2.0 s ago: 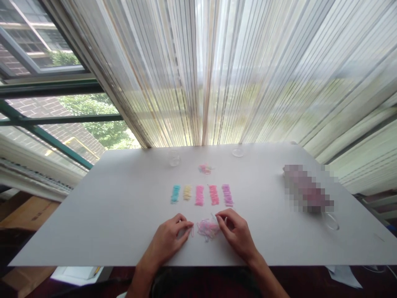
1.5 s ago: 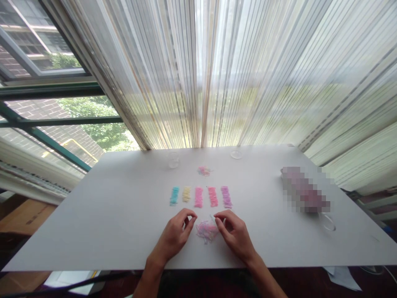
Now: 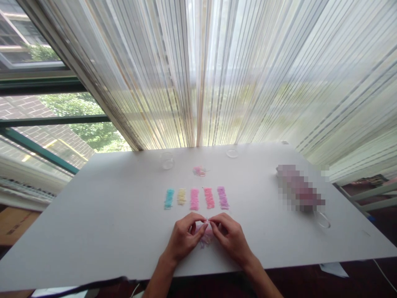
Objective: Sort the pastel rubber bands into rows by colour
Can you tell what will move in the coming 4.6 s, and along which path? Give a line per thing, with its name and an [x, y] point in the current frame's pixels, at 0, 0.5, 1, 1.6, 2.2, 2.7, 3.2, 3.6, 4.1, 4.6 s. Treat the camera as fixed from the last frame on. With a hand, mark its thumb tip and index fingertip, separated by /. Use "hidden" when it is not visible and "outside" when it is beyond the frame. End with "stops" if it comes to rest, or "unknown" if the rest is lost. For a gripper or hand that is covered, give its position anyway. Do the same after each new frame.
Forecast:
coral pink rubber band: [207, 221] [208, 220] [209, 220] [209, 221] [211, 210] stops
left hand: [205, 225]/[206, 223] [205, 223]/[207, 223] [204, 222]/[207, 222] [205, 224]/[209, 222] [207, 225]/[212, 224] [207, 226]/[212, 223] [208, 226]/[211, 226] [194, 224]/[202, 221] [201, 235]/[204, 226] [203, 224]/[205, 224]
right hand: [213, 223]/[208, 223] [214, 222]/[210, 225] [215, 222]/[212, 224] [213, 223]/[210, 222] [216, 211]/[212, 214] [217, 215]/[211, 218] [219, 216]/[211, 214] [217, 225]/[211, 223] [218, 222]/[215, 226] [214, 224]/[210, 228]

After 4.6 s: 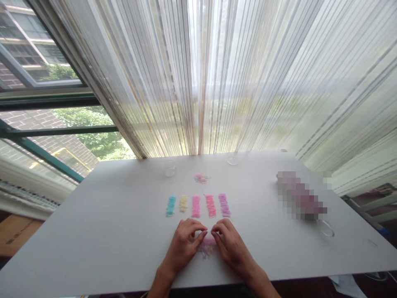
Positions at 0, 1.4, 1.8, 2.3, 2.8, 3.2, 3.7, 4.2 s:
teal rubber band: [209, 231] [208, 234] [208, 234] [181, 213] [169, 213] stops
left hand: [205, 231]/[207, 232] [204, 234]/[206, 236] [205, 235]/[207, 236] [179, 216]/[180, 217] [165, 215]/[168, 213] [167, 217]/[169, 214] [165, 215]/[165, 212] [198, 239]/[205, 234]
right hand: [216, 232]/[212, 236] [214, 235]/[210, 235] [214, 236]/[209, 236] [215, 234]/[211, 234] [216, 231]/[213, 235] [216, 231]/[213, 235] [217, 231]/[214, 234] [217, 242]/[213, 242]

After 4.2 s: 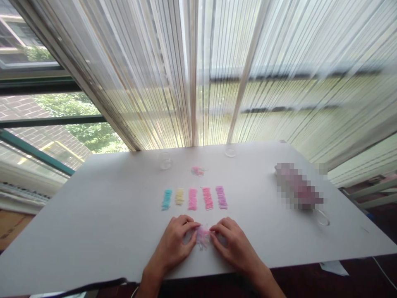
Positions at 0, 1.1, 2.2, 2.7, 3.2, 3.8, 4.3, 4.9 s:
left hand: [195, 231]/[202, 227] [203, 234]/[207, 234] [204, 233]/[207, 233] [202, 231]/[205, 231] [201, 229]/[205, 229] [203, 231]/[206, 229] [203, 232]/[206, 230] [191, 226]/[201, 220]
right hand: [214, 234]/[210, 235] [216, 232]/[212, 234] [210, 233]/[206, 232] [218, 230]/[215, 230] [218, 231]/[215, 227] [214, 232]/[212, 235] [215, 232]/[214, 236] [216, 228]/[215, 230]

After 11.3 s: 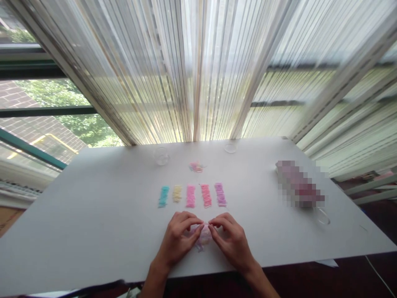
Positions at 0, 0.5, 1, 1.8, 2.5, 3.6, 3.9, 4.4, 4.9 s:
coral pink rubber band: [206, 223] [206, 222] [196, 213] [208, 207] stops
left hand: [201, 224]/[203, 223] [201, 224]/[203, 223] [191, 213]/[194, 215] [203, 207]/[205, 208] [203, 207]/[204, 207] [188, 236]/[193, 233] [188, 246]/[193, 238] [186, 241]/[192, 234] [188, 243]/[193, 235]
right hand: [211, 225]/[209, 225] [212, 223]/[209, 223] [214, 223]/[209, 222] [218, 219]/[214, 217] [218, 217]/[214, 213] [216, 217]/[211, 214] [217, 218]/[212, 216] [199, 245]/[197, 246] [202, 241]/[199, 244]

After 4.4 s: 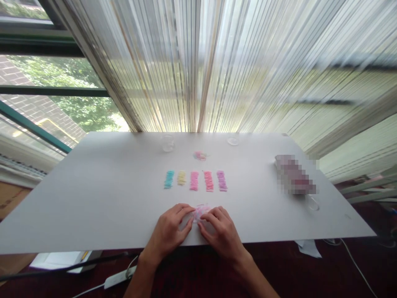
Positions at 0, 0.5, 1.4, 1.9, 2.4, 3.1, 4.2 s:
pale pink rubber band: hidden [201, 217] [206, 212] [206, 211] [205, 209] [206, 201] [217, 193]
left hand: [190, 217]/[196, 211] [192, 219]/[197, 213] [200, 215]/[203, 213] [201, 214]/[204, 212] [199, 210]/[203, 209] [200, 202]/[203, 202] [196, 200]/[200, 196]
right hand: [202, 221]/[200, 222] [205, 218]/[202, 219] [212, 214]/[210, 215] [212, 213]/[209, 213] [211, 209]/[209, 210] [211, 202]/[209, 203] [221, 196]/[216, 195]

